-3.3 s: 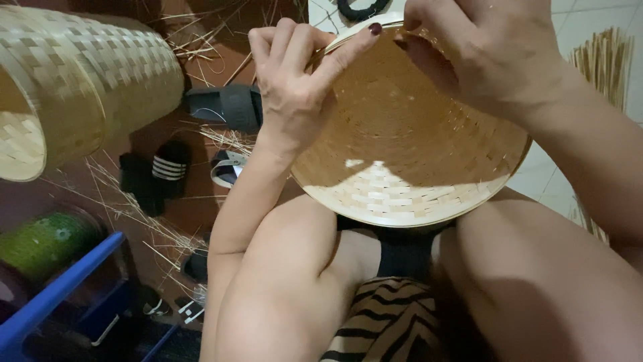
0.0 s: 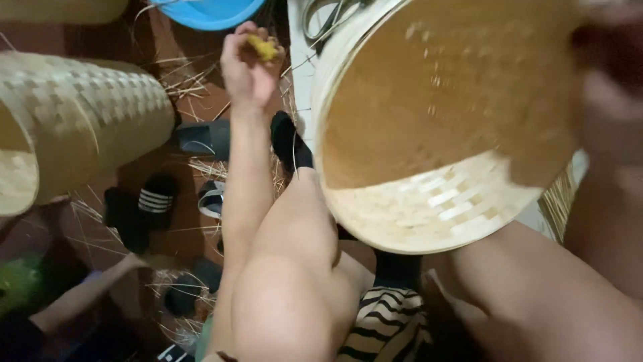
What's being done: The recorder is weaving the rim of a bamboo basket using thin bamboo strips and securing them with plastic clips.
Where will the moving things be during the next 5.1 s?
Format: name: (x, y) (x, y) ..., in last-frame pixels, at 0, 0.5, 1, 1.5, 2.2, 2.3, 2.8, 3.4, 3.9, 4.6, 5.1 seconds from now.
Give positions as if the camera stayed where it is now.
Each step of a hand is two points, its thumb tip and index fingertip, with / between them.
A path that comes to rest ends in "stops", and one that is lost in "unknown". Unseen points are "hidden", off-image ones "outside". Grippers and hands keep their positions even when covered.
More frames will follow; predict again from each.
woven bamboo basket: (447, 121) (379, 145) (364, 142) (352, 143) (357, 141) stops
yellow plastic clip: (261, 47) (251, 68) (232, 106) (232, 114) (233, 123) (232, 119) (231, 115) (238, 109) (238, 110) (233, 99) (253, 89)
thin bamboo rim strip: hidden (413, 51) (377, 55) (300, 70) (298, 74) (297, 74) (297, 80) (304, 76) (304, 74) (307, 69) (308, 69)
left hand: (254, 37)/(258, 38) (285, 89)/(282, 58) (296, 100)/(275, 58) (267, 105)/(253, 85) (274, 112)/(275, 93) (273, 106)/(276, 94) (274, 107)/(275, 105) (276, 103)/(279, 101) (274, 100)/(279, 96) (223, 99)/(236, 88) (275, 111)/(266, 90)
right hand: (579, 81)/(572, 66) (460, 82)/(463, 68) (455, 50)/(448, 35) (375, 39)/(342, 51) (381, 32)/(334, 37) (375, 39)/(331, 45) (367, 59)/(322, 64) (348, 71)/(330, 68) (338, 76)/(292, 81) (339, 79)/(293, 81) (339, 83)/(290, 78)

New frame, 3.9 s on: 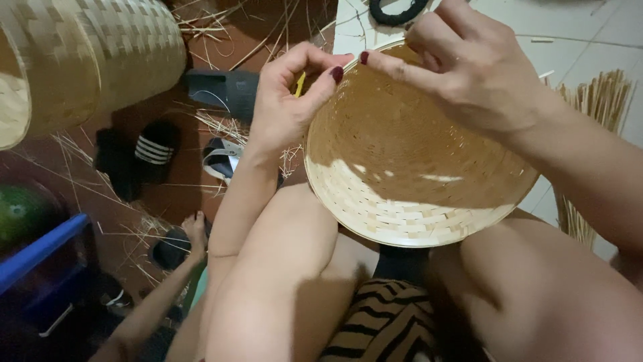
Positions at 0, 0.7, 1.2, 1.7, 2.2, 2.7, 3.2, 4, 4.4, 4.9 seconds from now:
woven bamboo basket: (422, 143) (426, 144) (429, 146) (433, 149) (444, 149) (469, 142) (459, 140) (461, 142) (464, 141) (457, 142)
yellow plastic clip: (300, 83) (309, 77) (347, 76) (368, 80) (353, 130) (339, 176) stops
thin bamboo rim strip: (380, 48) (390, 46) (391, 46) (392, 48) (453, 39) (435, 28) (437, 28) (455, 30) (445, 29) (446, 30)
left hand: (334, 72)/(341, 68) (286, 67)/(301, 55) (346, 93)/(346, 69) (378, 98)/(381, 19) (431, 50)/(438, 15) (394, 63)/(398, 41) (385, 54)/(409, 39) (375, 75)/(414, 39) (360, 84)/(404, 46) (352, 87)/(379, 53)
right hand: (420, 58)/(369, 57) (422, 64)/(370, 58) (422, 68)/(369, 54) (418, 70)/(381, 61) (509, 63)/(494, 45) (535, 31)/(514, 34) (520, 42)/(486, 43) (526, 49)/(507, 43) (505, 58)/(492, 36) (544, 30)/(512, 15)

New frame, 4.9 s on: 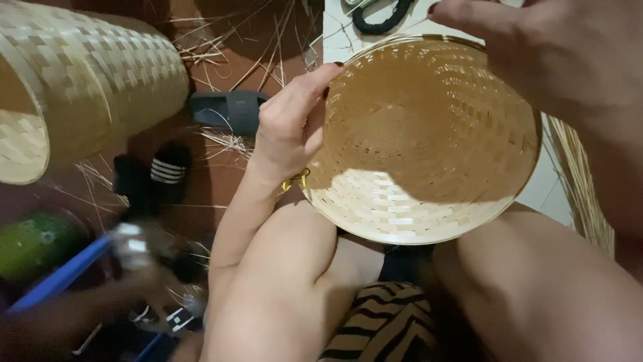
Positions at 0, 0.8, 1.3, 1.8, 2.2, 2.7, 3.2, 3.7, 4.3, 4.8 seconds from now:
woven bamboo basket: (421, 139) (416, 138) (412, 140) (414, 142) (414, 143) (414, 147) (410, 147) (410, 154) (414, 153) (416, 143)
thin bamboo rim strip: (392, 37) (384, 44) (397, 43) (394, 50) (399, 47) (390, 60) (384, 60) (392, 69) (397, 62) (419, 44)
left hand: (318, 101)/(333, 67) (316, 103)/(347, 59) (326, 85)/(345, 61) (330, 89)/(345, 69) (332, 93)/(351, 65) (330, 95)/(349, 72) (329, 93)/(342, 63) (358, 72)/(365, 64) (358, 69)/(362, 60) (358, 60)/(383, 48)
right hand: (483, 25)/(451, 16) (488, 32)/(437, 36) (476, 64)/(463, 44) (468, 48)/(449, 48) (477, 51)/(449, 40) (469, 62)/(432, 59) (463, 64)/(426, 66) (462, 73)/(427, 75) (448, 66)/(437, 69) (476, 64)/(466, 58)

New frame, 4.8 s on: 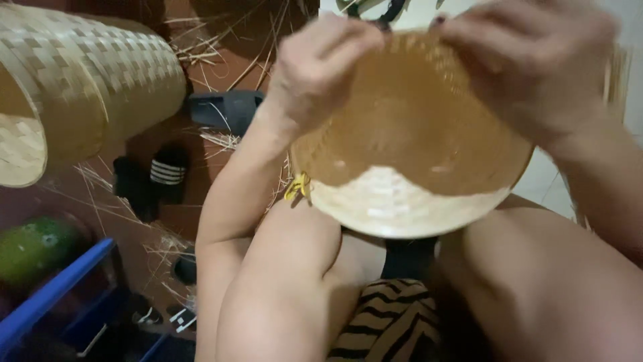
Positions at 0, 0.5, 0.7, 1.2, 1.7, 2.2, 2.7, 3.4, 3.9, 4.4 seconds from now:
woven bamboo basket: (410, 133) (441, 111) (440, 111) (439, 111) (434, 121) (433, 127) (427, 132) (431, 131) (428, 130) (427, 128)
thin bamboo rim strip: (410, 30) (397, 10) (398, 11) (403, 10) (400, 23) (396, 36) (394, 41) (395, 42) (394, 37) (410, 25)
left hand: (349, 50)/(373, 35) (326, 81)/(344, 41) (325, 91)/(353, 43) (321, 90)/(347, 41) (324, 91)/(352, 46) (324, 93)/(361, 50) (324, 103)/(354, 53) (325, 100)/(354, 57) (324, 103)/(357, 53) (321, 103)/(348, 55)
right hand: (470, 49)/(458, 44) (501, 1)/(491, 10) (503, 1)/(482, 3) (498, 20)/(480, 7) (501, 40)/(477, 30) (475, 39)/(431, 35) (446, 25)/(439, 18) (440, 25)/(437, 24) (440, 20)/(437, 19) (489, 52)/(479, 36)

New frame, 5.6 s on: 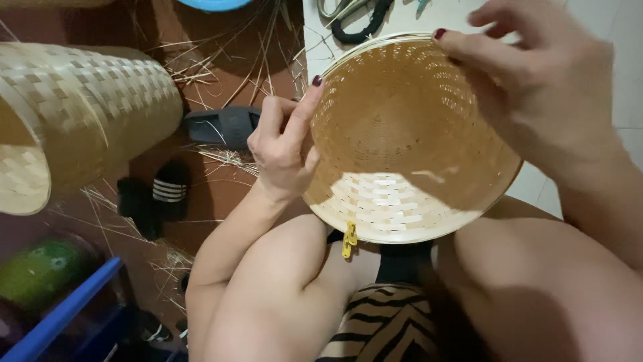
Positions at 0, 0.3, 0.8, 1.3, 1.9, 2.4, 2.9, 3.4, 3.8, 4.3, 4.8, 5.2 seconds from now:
woven bamboo basket: (412, 138) (412, 140) (412, 140) (409, 140) (405, 137) (403, 139) (500, 111) (590, 84) (468, 94) (389, 124) (370, 125) (378, 122)
teal plastic clip: (422, 6) (422, 6) (422, 6) (422, 6) (422, 6) (422, 6) outside outside outside (261, 5) (247, 84) (234, 161)
thin bamboo rim strip: (380, 40) (386, 40) (384, 40) (381, 40) (367, 38) (361, 42) (391, 11) outside outside (381, 3) (324, 16) (310, 25)
left hand: (306, 131)/(316, 82) (299, 130)/(313, 85) (299, 129)/(313, 83) (302, 131)/(314, 86) (299, 128)/(313, 80) (307, 126)/(318, 77) (295, 30)/(300, 7) (399, 26)/outside outside (302, 43)/(311, 1) (285, 69)/outside (287, 54)/(285, 48)
right hand: (473, 57)/(457, 48) (499, 51)/(472, 41) (482, 60)/(456, 52) (452, 54)/(450, 48) (454, 52)/(420, 39) (449, 55)/(412, 42) unknown

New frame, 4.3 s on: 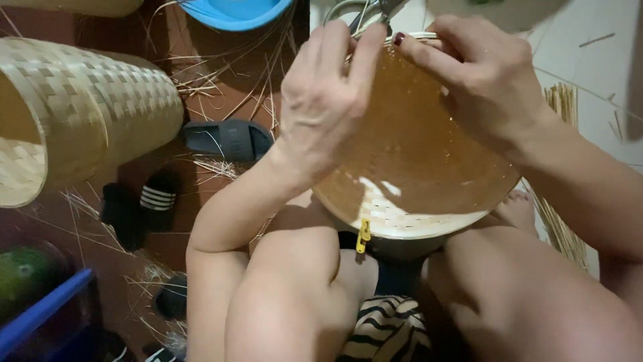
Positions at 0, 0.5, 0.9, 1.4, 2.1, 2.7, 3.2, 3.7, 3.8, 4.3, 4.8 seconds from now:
woven bamboo basket: (412, 136) (392, 137) (400, 135) (393, 142) (398, 157) (395, 137) (435, 153) (430, 156) (430, 158) (431, 159) (418, 168)
teal plastic clip: (318, 23) (304, 82) (291, 142) stops
thin bamboo rim strip: (417, 36) (366, 41) (353, 46) (367, 47) (394, 66) (395, 37) (398, 60) (411, 66) (408, 70) (392, 73) (393, 84)
left hand: (347, 59)/(365, 25) (321, 82)/(348, 21) (329, 68)/(327, 63) (340, 65)/(357, 46) (355, 74)/(380, 59) (337, 62)/(362, 42) (348, 121)/(381, 68) (333, 132)/(372, 80) (332, 135)/(368, 85) (334, 133)/(344, 91) (355, 102)/(365, 86)
right hand: (445, 63)/(404, 46) (424, 47)/(393, 43) (425, 35)/(386, 41) (425, 48)/(404, 45) (432, 64)/(433, 73) (444, 55)/(438, 54) (436, 59)/(417, 61) (464, 70)/(455, 71) (466, 80)/(444, 76) (450, 80)/(439, 69) (455, 89)/(429, 88)

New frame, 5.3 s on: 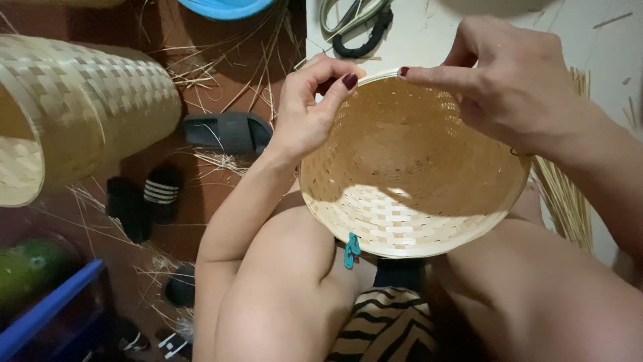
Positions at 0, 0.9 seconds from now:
woven bamboo basket: (414, 163) (415, 142)
thin bamboo rim strip: (379, 75) (412, 37)
left hand: (353, 79)/(359, 77) (347, 74)/(378, 43)
right hand: (465, 87)/(409, 76) (466, 63)/(456, 47)

